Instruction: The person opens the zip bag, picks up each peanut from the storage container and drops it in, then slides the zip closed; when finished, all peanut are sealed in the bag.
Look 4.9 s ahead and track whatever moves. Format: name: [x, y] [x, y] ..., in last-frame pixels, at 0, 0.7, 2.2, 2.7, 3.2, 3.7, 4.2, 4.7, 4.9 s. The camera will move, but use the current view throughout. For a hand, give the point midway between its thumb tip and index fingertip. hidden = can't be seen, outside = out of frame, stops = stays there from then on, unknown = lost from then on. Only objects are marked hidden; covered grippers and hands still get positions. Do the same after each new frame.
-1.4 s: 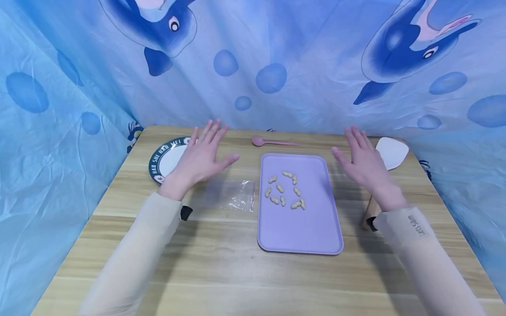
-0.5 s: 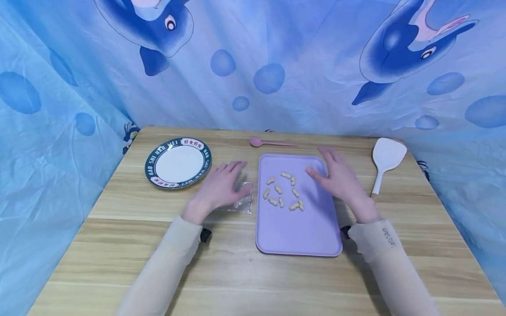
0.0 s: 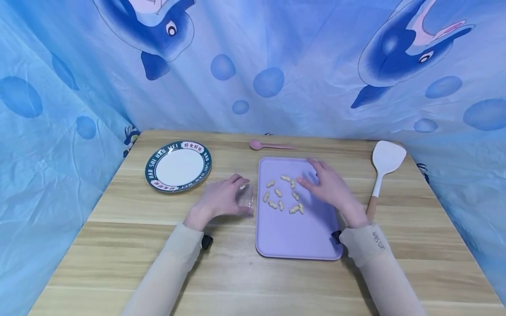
clear plastic zip bag: [239, 198] [244, 202] [250, 199] [269, 197] [270, 198] [273, 198] stops
left hand: [246, 198] [247, 203] [256, 196] [273, 192] [278, 193] [273, 185] [269, 187] [272, 193] [273, 193]
right hand: [300, 168] [297, 171] [288, 181] [278, 186] [275, 194] [279, 194] [281, 191] [278, 191] [276, 193]

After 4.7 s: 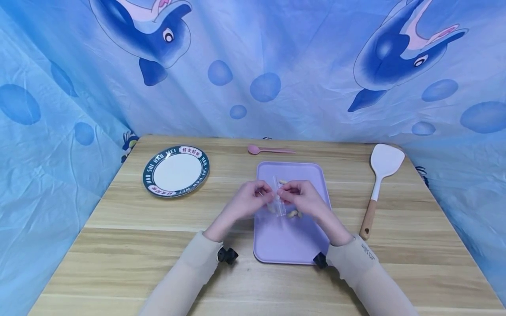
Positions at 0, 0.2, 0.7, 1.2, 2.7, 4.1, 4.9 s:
clear plastic zip bag: [267, 201] [267, 203] [264, 209] [261, 211] [260, 208] [258, 208] [256, 211]
left hand: [270, 197] [271, 197] [268, 199] [263, 200] [260, 201] [250, 207] [253, 201]
right hand: [275, 194] [273, 197] [268, 202] [265, 205] [273, 202] [277, 207] [275, 209]

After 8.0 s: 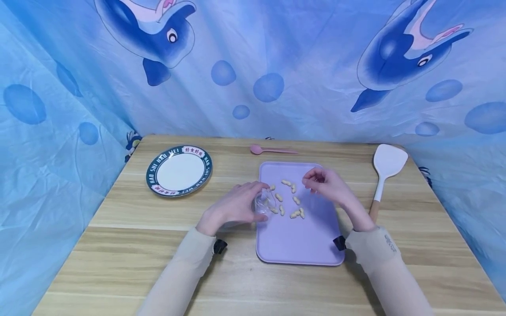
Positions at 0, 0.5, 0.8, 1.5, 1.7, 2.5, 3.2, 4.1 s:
peanut in shell: [293, 188] [293, 188] [293, 188] [294, 186] [294, 186] [290, 181] [271, 194] hidden
right hand: [301, 183] [295, 183] [290, 188] [289, 190] [290, 190] [285, 185] [267, 199] [269, 197]

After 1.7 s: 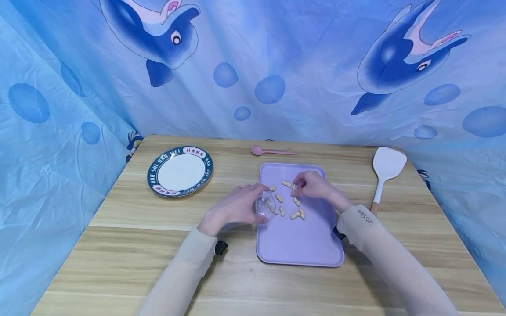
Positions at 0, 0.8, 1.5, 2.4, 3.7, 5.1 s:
peanut in shell: [294, 187] [291, 182] [273, 195] hidden hidden hidden
peanut in shell: [296, 201] [296, 201] [296, 201] [296, 201] [296, 201] [284, 183]
right hand: [290, 191] [286, 187] [268, 200] [270, 198] [292, 204] [280, 188]

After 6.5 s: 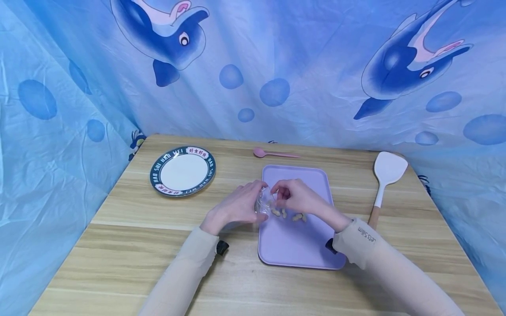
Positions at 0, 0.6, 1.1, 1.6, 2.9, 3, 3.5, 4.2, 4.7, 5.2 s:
peanut in shell: [288, 186] [288, 186] [288, 186] [288, 186] [291, 185] [291, 184] [285, 186] [273, 199] hidden hidden
right hand: [269, 201] [279, 187] [287, 181] [284, 187] [287, 188] [288, 187] [280, 191] [268, 203] [268, 204] [272, 202]

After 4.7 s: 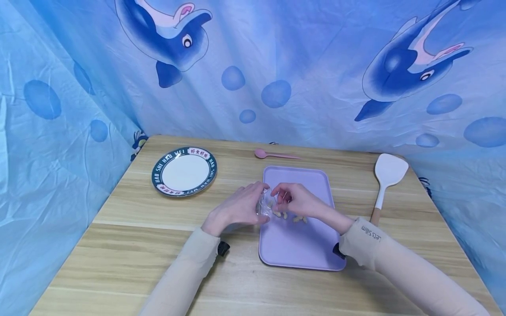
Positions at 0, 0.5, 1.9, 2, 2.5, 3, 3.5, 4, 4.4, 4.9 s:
peanut in shell: [305, 219] [305, 219] [305, 219] [305, 219] [305, 217] [307, 216] [300, 203] [283, 198] [275, 202] [272, 205]
right hand: [269, 205] [273, 202] [300, 220] [300, 220] [300, 222] [302, 221] [296, 208] [278, 203] [269, 206] [269, 208]

